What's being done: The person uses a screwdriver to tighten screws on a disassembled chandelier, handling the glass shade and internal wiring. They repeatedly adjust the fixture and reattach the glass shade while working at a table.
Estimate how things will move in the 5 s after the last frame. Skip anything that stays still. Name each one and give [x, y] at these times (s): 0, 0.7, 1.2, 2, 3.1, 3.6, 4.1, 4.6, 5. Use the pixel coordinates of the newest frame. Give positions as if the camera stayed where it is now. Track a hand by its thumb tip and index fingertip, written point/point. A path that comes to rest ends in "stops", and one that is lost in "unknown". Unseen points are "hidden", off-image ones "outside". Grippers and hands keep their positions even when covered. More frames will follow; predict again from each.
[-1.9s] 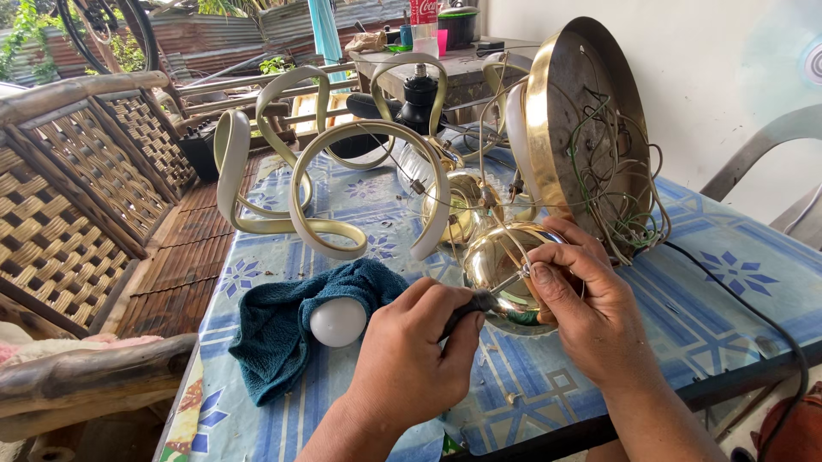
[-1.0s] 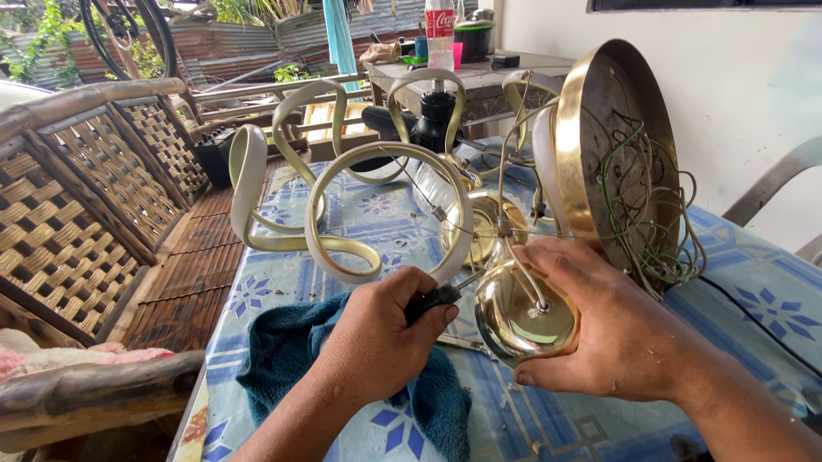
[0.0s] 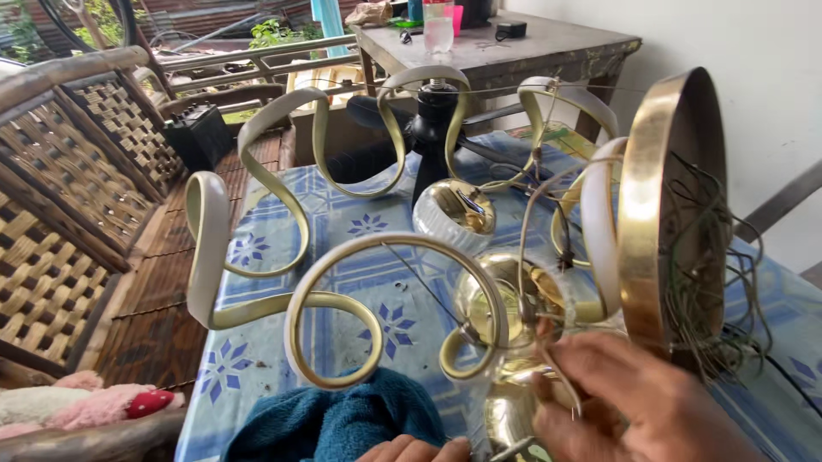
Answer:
black-handled screwdriver: outside [488, 427] [492, 421] outside outside outside outside outside outside
ribbed glass globe shade with gold cap: [533, 417] [580, 444] [583, 438] [590, 453] outside [598, 453] stops
right hand: [561, 420]/[551, 363] [598, 359]/[578, 348] [596, 433]/[572, 348] outside/[566, 358] [622, 444]/[569, 391] [620, 416]/[574, 388] stops

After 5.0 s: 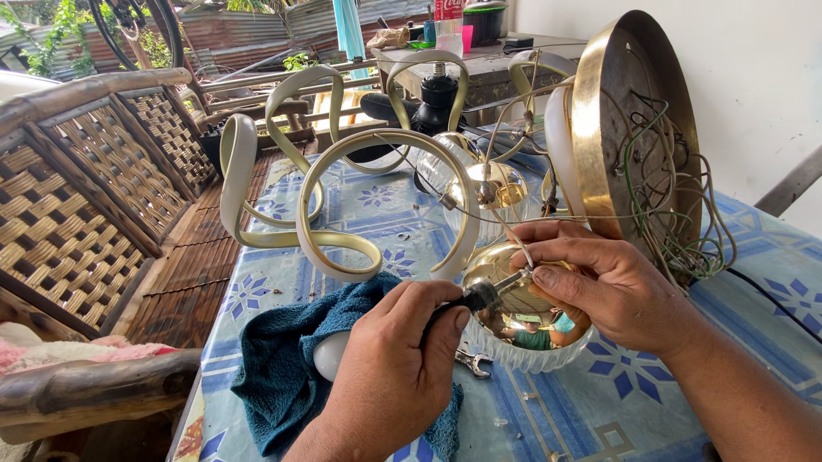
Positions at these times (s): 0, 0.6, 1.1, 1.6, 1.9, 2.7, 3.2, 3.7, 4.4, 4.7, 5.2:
black-handled screwdriver: [466, 303] [463, 300] [462, 295] [461, 292] [463, 286] [457, 289] [456, 293] [456, 288] [461, 284] [457, 290] [458, 293]
left hand: [461, 313]/[458, 297] [459, 314]/[445, 311] [450, 306]/[433, 304] [446, 311]/[431, 291] [443, 295]/[431, 300] [445, 304]/[429, 285] [445, 314]/[433, 292] [441, 310]/[429, 282] [440, 297]/[433, 305] [447, 309]/[434, 294] [444, 315]/[431, 284]

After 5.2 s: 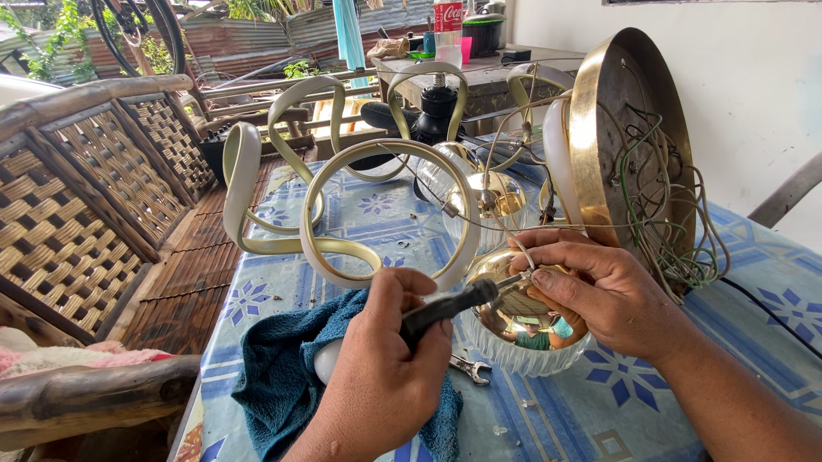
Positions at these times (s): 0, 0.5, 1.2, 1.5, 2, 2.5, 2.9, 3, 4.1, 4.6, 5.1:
black-handled screwdriver: [459, 302] [459, 307] [428, 362] [436, 379] [476, 369] hidden hidden hidden hidden [372, 410] [372, 410]
ribbed glass globe shade with gold cap: [524, 311] [525, 311] [524, 311] [525, 312] [520, 304] [524, 305] [538, 298] [550, 300] stops
left hand: [444, 323]/[432, 293] [460, 321]/[443, 306] [422, 373]/[414, 354] [421, 395]/[406, 383] [490, 394]/[463, 361] [462, 389]/[439, 367] [506, 292]/[492, 270] [524, 271]/[510, 251] [515, 275]/[512, 275] [512, 275]/[501, 275] [513, 274]/[501, 271]
right hand: [541, 277]/[517, 268] [542, 279]/[518, 268] [542, 281]/[517, 271] [542, 281]/[518, 272] [525, 361]/[513, 246] [532, 347]/[519, 245] [531, 335]/[516, 237] [531, 338]/[517, 237] [532, 365]/[514, 249] [527, 363]/[516, 246] [526, 357]/[515, 247]

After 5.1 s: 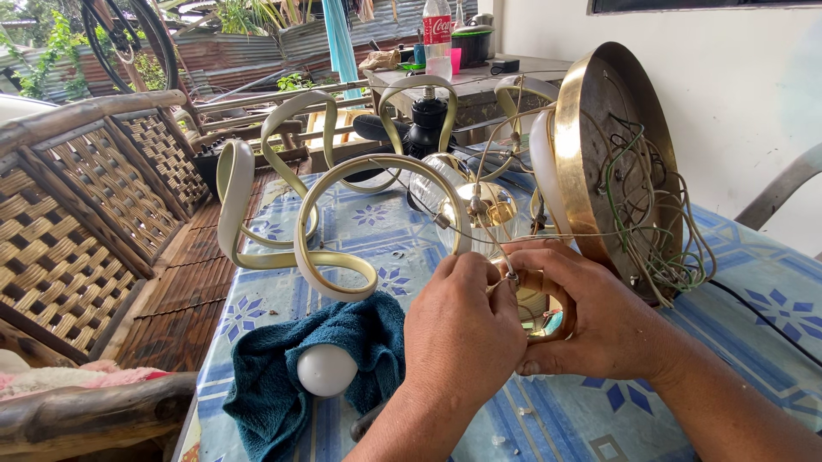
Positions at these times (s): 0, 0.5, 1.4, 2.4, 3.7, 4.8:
black-handled screwdriver: [366, 422] [366, 422] [426, 382] [449, 304] stops
ribbed glass globe shade with gold cap: [539, 312] [536, 310] [510, 312] stops
left hand: [500, 284]/[489, 281] [500, 284]/[488, 288] [395, 409]/[394, 397] [449, 322]/[446, 298] [453, 321]/[446, 297] [458, 322]/[450, 299]

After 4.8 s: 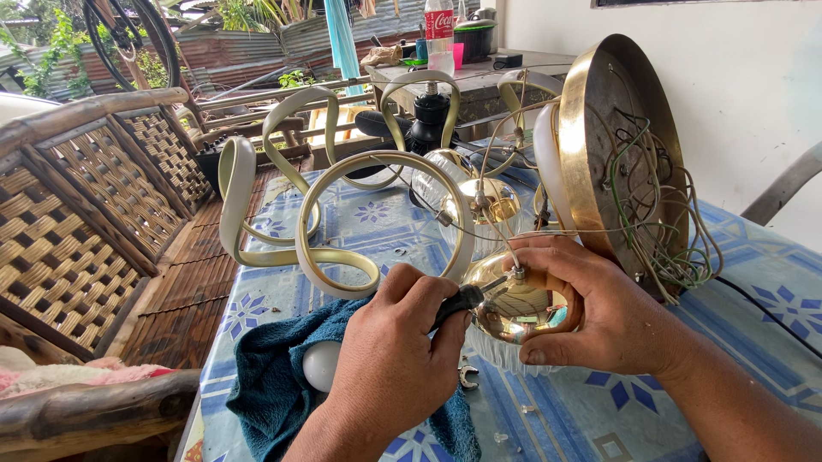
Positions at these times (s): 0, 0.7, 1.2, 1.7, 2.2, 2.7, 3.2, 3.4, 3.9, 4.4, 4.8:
left hand: [463, 318]/[455, 295] [464, 324]/[445, 299] [460, 317]/[450, 297] [458, 300]/[449, 311] [463, 304]/[447, 313] [465, 303]/[448, 311] [465, 301]/[450, 318] [480, 323]/[448, 302] [475, 324]/[448, 296] [468, 314]/[450, 288] [462, 308]/[452, 287]

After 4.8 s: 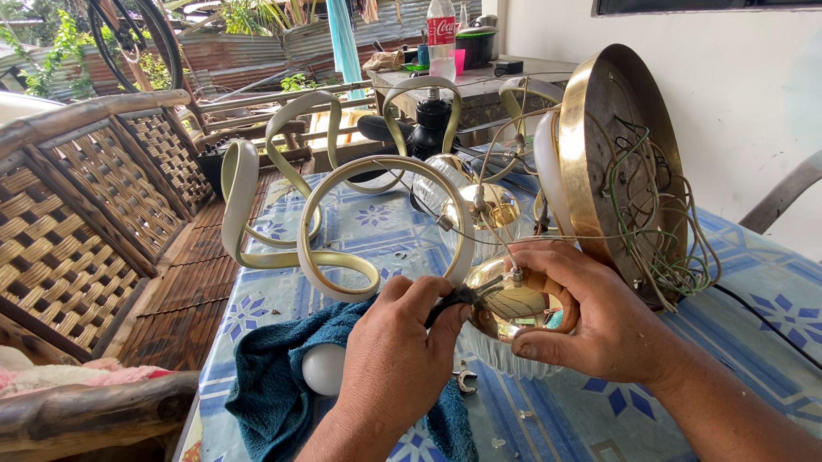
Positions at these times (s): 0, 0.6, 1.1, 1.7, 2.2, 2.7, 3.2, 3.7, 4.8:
black-handled screwdriver: [455, 300] [455, 294] [452, 302] [460, 293] [456, 322] [437, 367] [465, 355] stops
left hand: [462, 310]/[452, 289] [460, 308]/[452, 283] [458, 315]/[449, 286] [448, 299]/[448, 291] [441, 299]/[427, 335] [428, 341]/[406, 352] [455, 300]/[457, 287] [505, 295]/[506, 285] [467, 367]/[468, 367]
right hand: [515, 350]/[515, 254] [517, 344]/[513, 256] [519, 346]/[511, 259] [518, 347]/[510, 259] [533, 307]/[516, 260] [530, 308]/[511, 267] [525, 298]/[506, 268] [529, 294]/[507, 277] [521, 334]/[523, 253]

